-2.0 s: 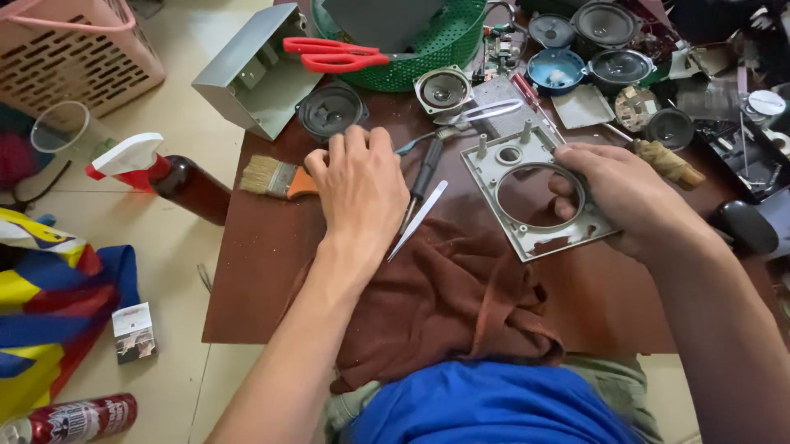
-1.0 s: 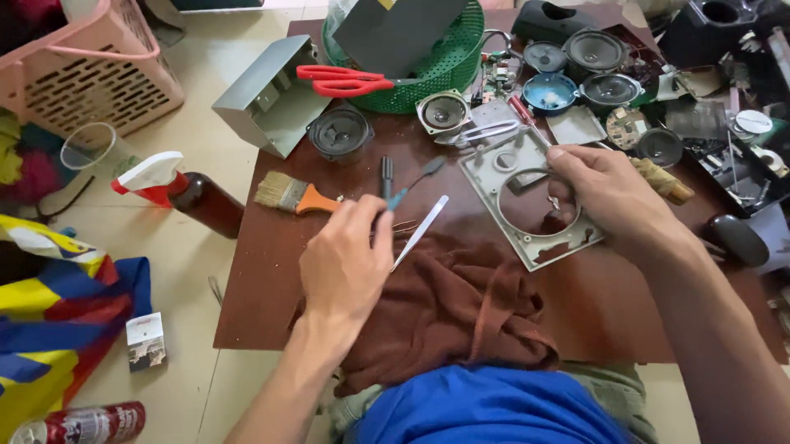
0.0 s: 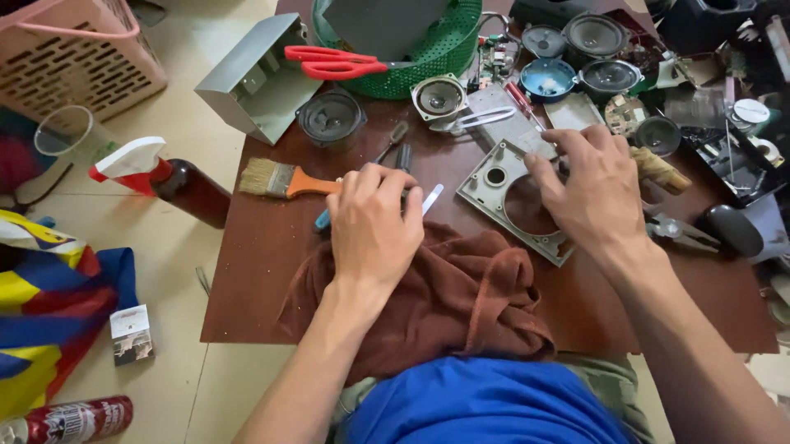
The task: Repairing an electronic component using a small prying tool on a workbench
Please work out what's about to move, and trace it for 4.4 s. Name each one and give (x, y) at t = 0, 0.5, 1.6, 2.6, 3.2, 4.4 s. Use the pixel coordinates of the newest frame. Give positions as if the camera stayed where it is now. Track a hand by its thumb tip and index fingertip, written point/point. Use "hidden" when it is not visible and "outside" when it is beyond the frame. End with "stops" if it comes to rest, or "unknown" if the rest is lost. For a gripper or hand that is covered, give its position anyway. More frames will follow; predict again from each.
gray speaker faceplate: (525, 201) (515, 195) (531, 174) (525, 176) (523, 178) (521, 181)
black-handled screwdriver: (404, 173) (410, 171) (405, 185) (444, 240) (454, 252) (461, 252)
silver tweezers: (427, 203) (436, 197) (408, 279) (375, 233) stops
left hand: (414, 192)/(410, 191) (428, 203)/(423, 199) (400, 209)/(385, 203) (465, 233)/(475, 220) (483, 234)/(478, 239) (482, 238)/(482, 238)
right hand: (532, 156)/(549, 134) (485, 228)/(533, 157) (506, 213)/(502, 172) (477, 222)/(522, 141) (472, 222)/(520, 145) (476, 223)/(516, 151)

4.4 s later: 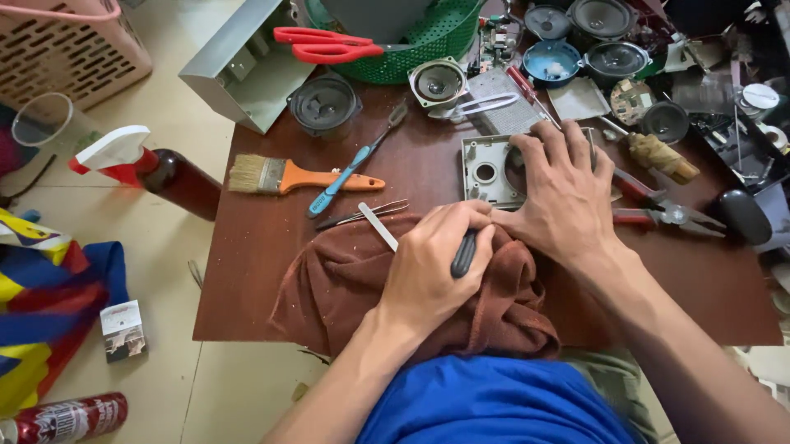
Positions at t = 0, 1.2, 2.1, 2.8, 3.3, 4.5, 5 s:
gray speaker faceplate: (525, 170) (521, 172) (520, 174) (520, 169) (508, 157) stops
left hand: (486, 231)/(486, 231) (477, 240)/(477, 241) (483, 234)/(485, 233) (479, 236)/(479, 232) (483, 243)/(480, 228) (481, 238)/(480, 226) (488, 231)/(487, 213)
right hand: (477, 214)/(519, 138) (480, 219)/(511, 140) (476, 215)/(508, 143) (476, 217)/(511, 139) (487, 234)/(511, 125) (486, 220)/(515, 136) (483, 217)/(513, 135)

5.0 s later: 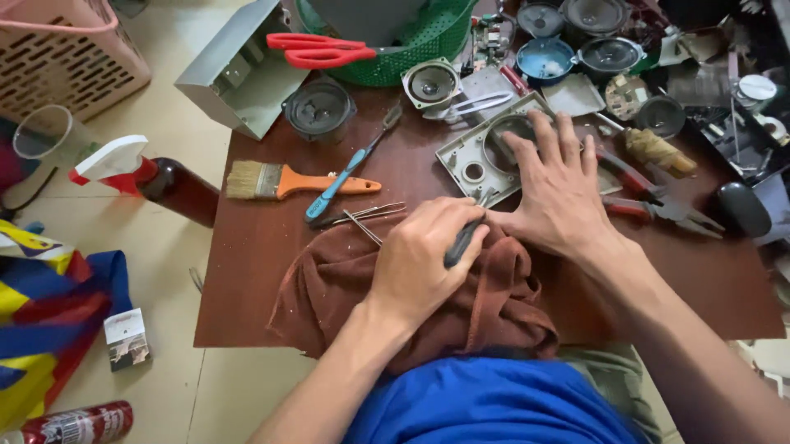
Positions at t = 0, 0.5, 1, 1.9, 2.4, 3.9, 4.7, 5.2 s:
gray speaker faceplate: (502, 150) (501, 151) (501, 150) (504, 155) (492, 159) (482, 166) stops
black-handled screwdriver: (464, 237) (446, 234) (439, 234) (457, 230) (443, 226) (435, 222) (430, 224) (438, 226)
left hand: (483, 230)/(481, 213) (469, 233)/(467, 218) (461, 236)/(459, 222) (478, 224)/(471, 212) (464, 218)/(455, 208) (453, 216)/(450, 200) (449, 219)/(445, 207) (455, 220)/(451, 206)
right hand: (479, 217)/(507, 134) (480, 219)/(508, 134) (477, 219)/(509, 133) (473, 218)/(509, 135) (473, 202)/(501, 117) (460, 202)/(502, 131) (463, 206)/(499, 134) (464, 207)/(496, 131)

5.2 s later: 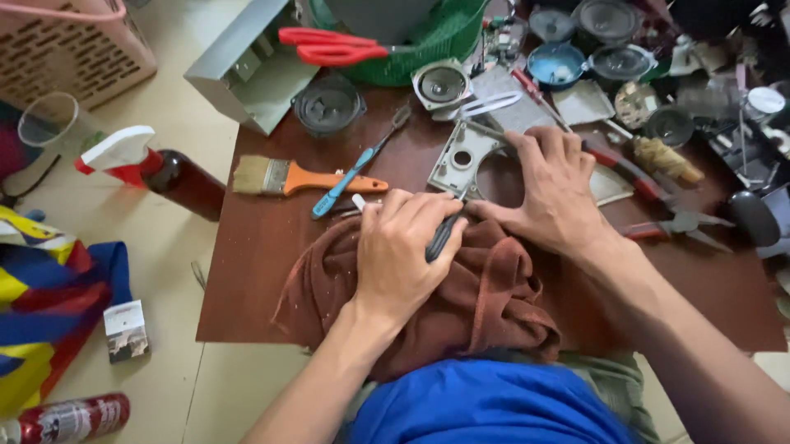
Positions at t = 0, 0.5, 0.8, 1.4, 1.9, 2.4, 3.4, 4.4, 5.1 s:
gray speaker faceplate: (490, 174) (490, 175) (491, 176) (491, 176) (489, 178) (490, 176) (491, 176) (484, 171) (488, 196)
black-handled screwdriver: (446, 228) (449, 230) (456, 228) (456, 229) (451, 233) (453, 231) (452, 232) (431, 206) (446, 232)
left hand: (463, 223)/(460, 209) (467, 223)/(461, 211) (471, 217)/(467, 205) (471, 219)/(466, 202) (465, 223)/(460, 209) (468, 221)/(462, 208) (468, 223)/(459, 212) (450, 197)/(438, 189) (460, 221)/(452, 218)
right hand: (471, 210)/(505, 134) (472, 210)/(506, 137) (474, 208)/(509, 136) (473, 208)/(510, 137) (469, 211)/(506, 139) (472, 208)/(510, 136) (475, 209)/(510, 137) (463, 210)/(520, 152) (461, 227)/(491, 147)

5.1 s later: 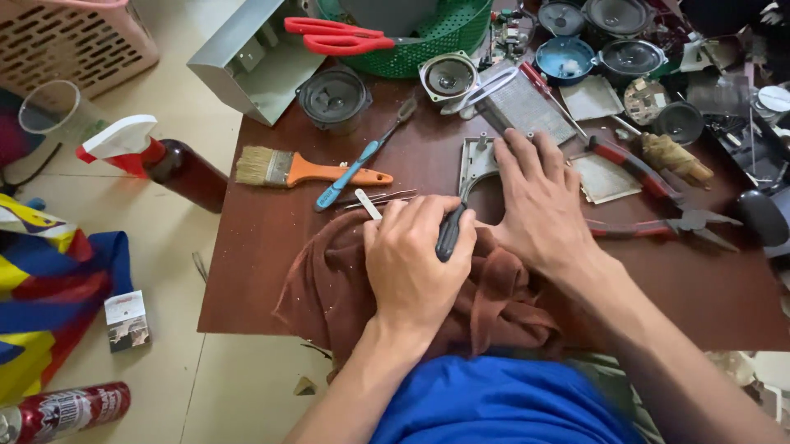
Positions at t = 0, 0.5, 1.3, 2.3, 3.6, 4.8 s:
black-handled screwdriver: (452, 227) (457, 226) (457, 223) (461, 213) stops
left hand: (467, 215)/(458, 212) (475, 214)/(464, 205) (474, 210)/(462, 202) (478, 203)/(466, 194) stops
right hand: (466, 222)/(498, 141) (474, 222)/(503, 146) (475, 226)/(502, 148) (479, 211)/(499, 148) stops

